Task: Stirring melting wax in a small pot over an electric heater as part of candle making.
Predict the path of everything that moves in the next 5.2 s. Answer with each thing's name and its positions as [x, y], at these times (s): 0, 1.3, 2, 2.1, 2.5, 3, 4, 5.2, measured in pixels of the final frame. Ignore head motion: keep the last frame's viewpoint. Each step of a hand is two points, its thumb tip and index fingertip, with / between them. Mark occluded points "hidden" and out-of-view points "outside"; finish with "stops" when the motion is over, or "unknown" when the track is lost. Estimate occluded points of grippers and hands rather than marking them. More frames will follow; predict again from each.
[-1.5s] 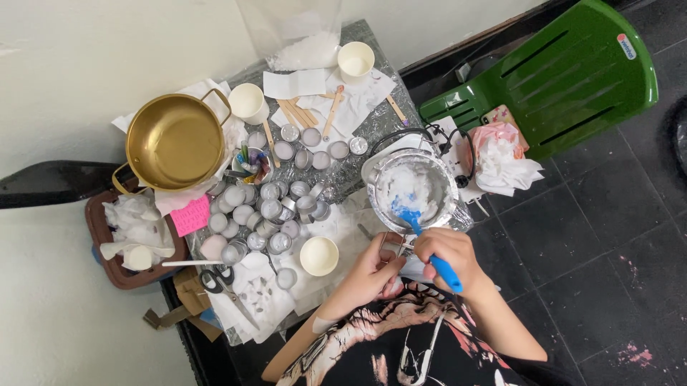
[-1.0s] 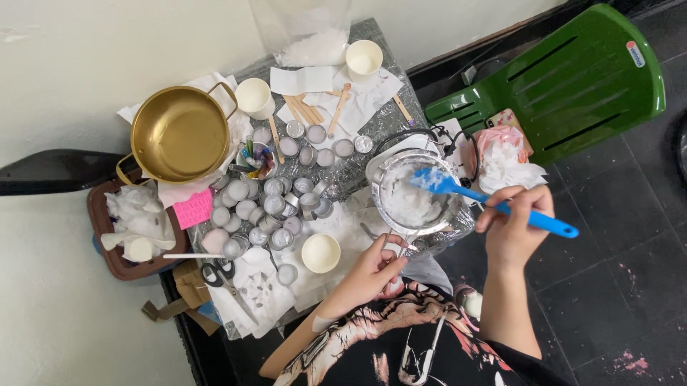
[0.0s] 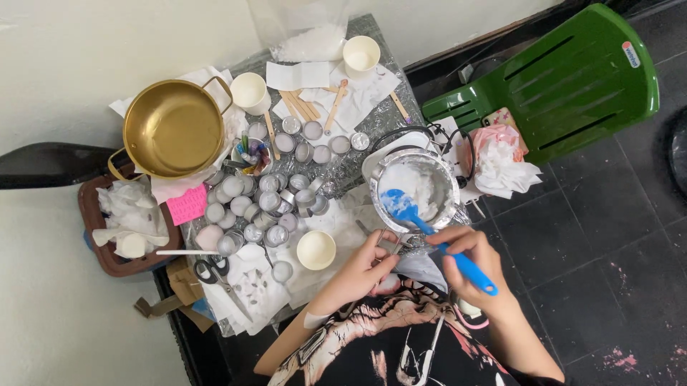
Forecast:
blue silicone spatula: [438, 240] [463, 204] [476, 209] [459, 227] [467, 234] [421, 237] [450, 234] [416, 220]
left hand: [396, 260]/[396, 243] [360, 221]/[360, 193] [374, 238]/[367, 215] [380, 243]/[370, 223] [397, 267]/[403, 259] [418, 266]/[418, 278] [425, 269]/[426, 267] [355, 213]/[355, 184]
right hand: [435, 255]/[450, 248] [503, 193]/[487, 210] [496, 246]/[476, 222] [456, 263]/[456, 237] [466, 247]/[464, 237] [407, 250]/[414, 251] [434, 243]/[446, 251] [399, 246]/[415, 234]

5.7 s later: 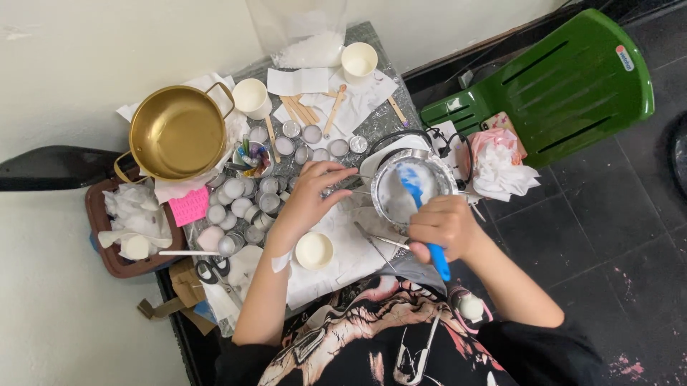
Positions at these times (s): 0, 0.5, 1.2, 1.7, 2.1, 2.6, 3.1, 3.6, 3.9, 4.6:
blue silicone spatula: [424, 220] [427, 216] [430, 243] [420, 249] [438, 213] [440, 213] [459, 218] [459, 221] [409, 255] [461, 182]
small steel melting pot with wire handle: [413, 190] [411, 189] [414, 190] [417, 192] [416, 190] [417, 190] [417, 192] [417, 191] [428, 194] [413, 187]
left hand: [351, 194]/[354, 169] [351, 189]/[357, 167] [351, 194]/[355, 171] [355, 203]/[355, 181] [356, 213]/[354, 190] [361, 222]/[355, 200] [363, 228]/[357, 205] [365, 229]/[359, 206] [372, 231]/[367, 206] [352, 199]/[355, 175]
right hand: [411, 242]/[424, 234] [417, 240]/[426, 232] [414, 257]/[433, 254] [409, 266]/[426, 259] [419, 224]/[431, 228] [428, 224]/[439, 228] [447, 226]/[459, 232] [445, 229]/[459, 240] [387, 267]/[399, 267] [449, 196]/[454, 184]

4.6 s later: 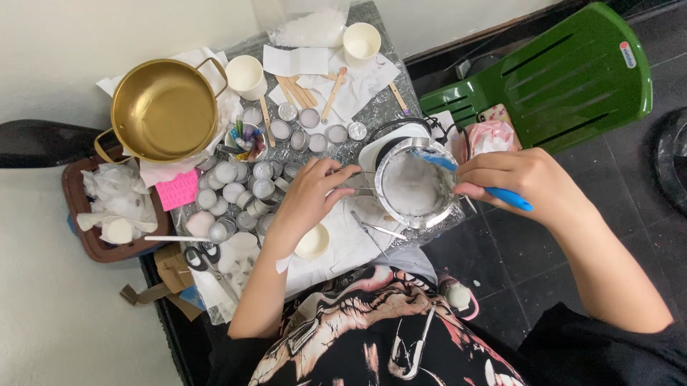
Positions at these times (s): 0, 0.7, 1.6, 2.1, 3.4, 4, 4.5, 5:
blue silicone spatula: [470, 180] [476, 201] [463, 206] [452, 196] [504, 206] [518, 226] [436, 172] [404, 155]
left hand: [353, 193]/[358, 168] [356, 203]/[354, 178] [363, 213]/[357, 189] [371, 225]/[365, 199] [373, 227]/[366, 202] stops
right hand: [457, 195]/[462, 182] [461, 185]/[467, 193] [461, 180]/[448, 200] [464, 178]/[450, 197] [524, 189]/[515, 197] [531, 211]/[527, 213] [411, 156]/[439, 162] [373, 158]/[402, 150]

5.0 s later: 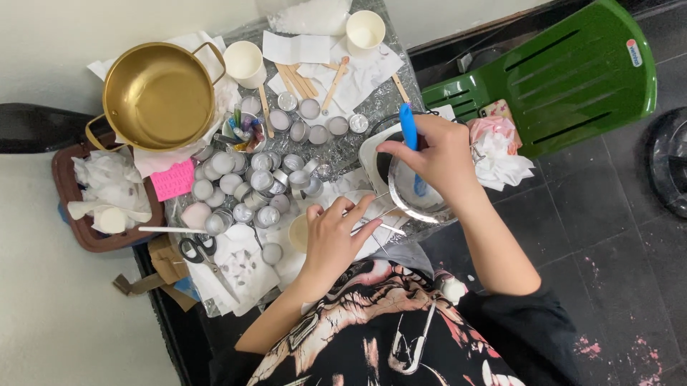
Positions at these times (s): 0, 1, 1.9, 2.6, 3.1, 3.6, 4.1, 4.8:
blue silicone spatula: [413, 147] [509, 182] [491, 167] [530, 205] [525, 208] [514, 197] [497, 192] [485, 192]
small steel melting pot with wire handle: [432, 177] [436, 182] [426, 173] [426, 172] [427, 172] [423, 162] stops
right hand: [380, 149]/[411, 142] [494, 163]/[498, 176] [522, 152]/[510, 164] [576, 198]/[554, 206] [570, 198]/[549, 208] [554, 191]/[537, 199] [532, 189]/[523, 189] [497, 207]/[516, 202]

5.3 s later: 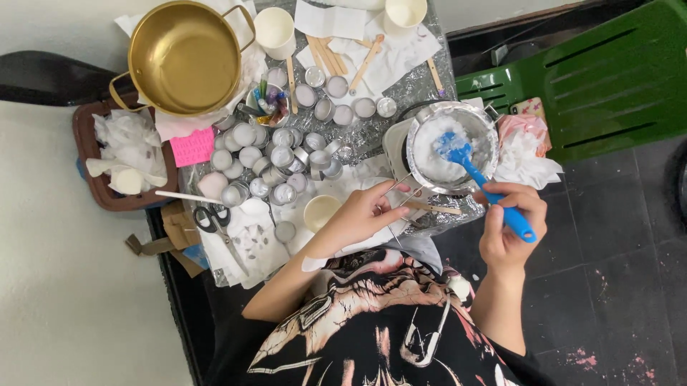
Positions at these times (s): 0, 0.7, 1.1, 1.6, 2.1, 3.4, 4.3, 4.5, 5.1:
blue silicone spatula: [484, 186] [475, 208] [453, 202] [458, 194] [486, 176] [516, 143] [522, 174] [526, 150] [521, 160]
left hand: [406, 213]/[407, 188] [404, 213]/[400, 163] [402, 211]/[401, 175] [403, 210]/[397, 179] stops
right hand: [495, 204]/[503, 202] [481, 232]/[482, 219] [448, 231]/[453, 215] [469, 231]/[463, 212] [533, 189]/[510, 193] [531, 94]/[534, 122] [576, 166]/[531, 169] [561, 141]/[538, 143] [547, 155]/[521, 153]

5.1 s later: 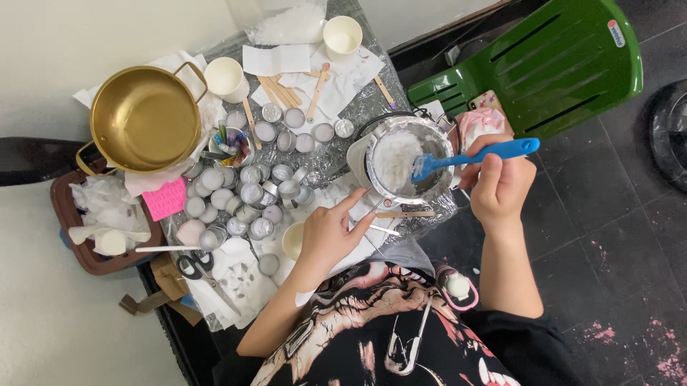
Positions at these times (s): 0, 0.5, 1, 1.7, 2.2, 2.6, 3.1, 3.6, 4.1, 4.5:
blue silicone spatula: [472, 158] [439, 123] [422, 99] [495, 153] [455, 146] [453, 133] [454, 133] [466, 146] [464, 146] [473, 158]
right hand: [492, 151]/[473, 151] [448, 103]/[439, 115] [419, 63]/[423, 82] [549, 128]/[533, 132] [468, 128]/[483, 123] [466, 111]/[484, 111] [469, 110]/[486, 110] [482, 124]/[499, 129] [479, 125]/[494, 127] [495, 139]/[517, 137]

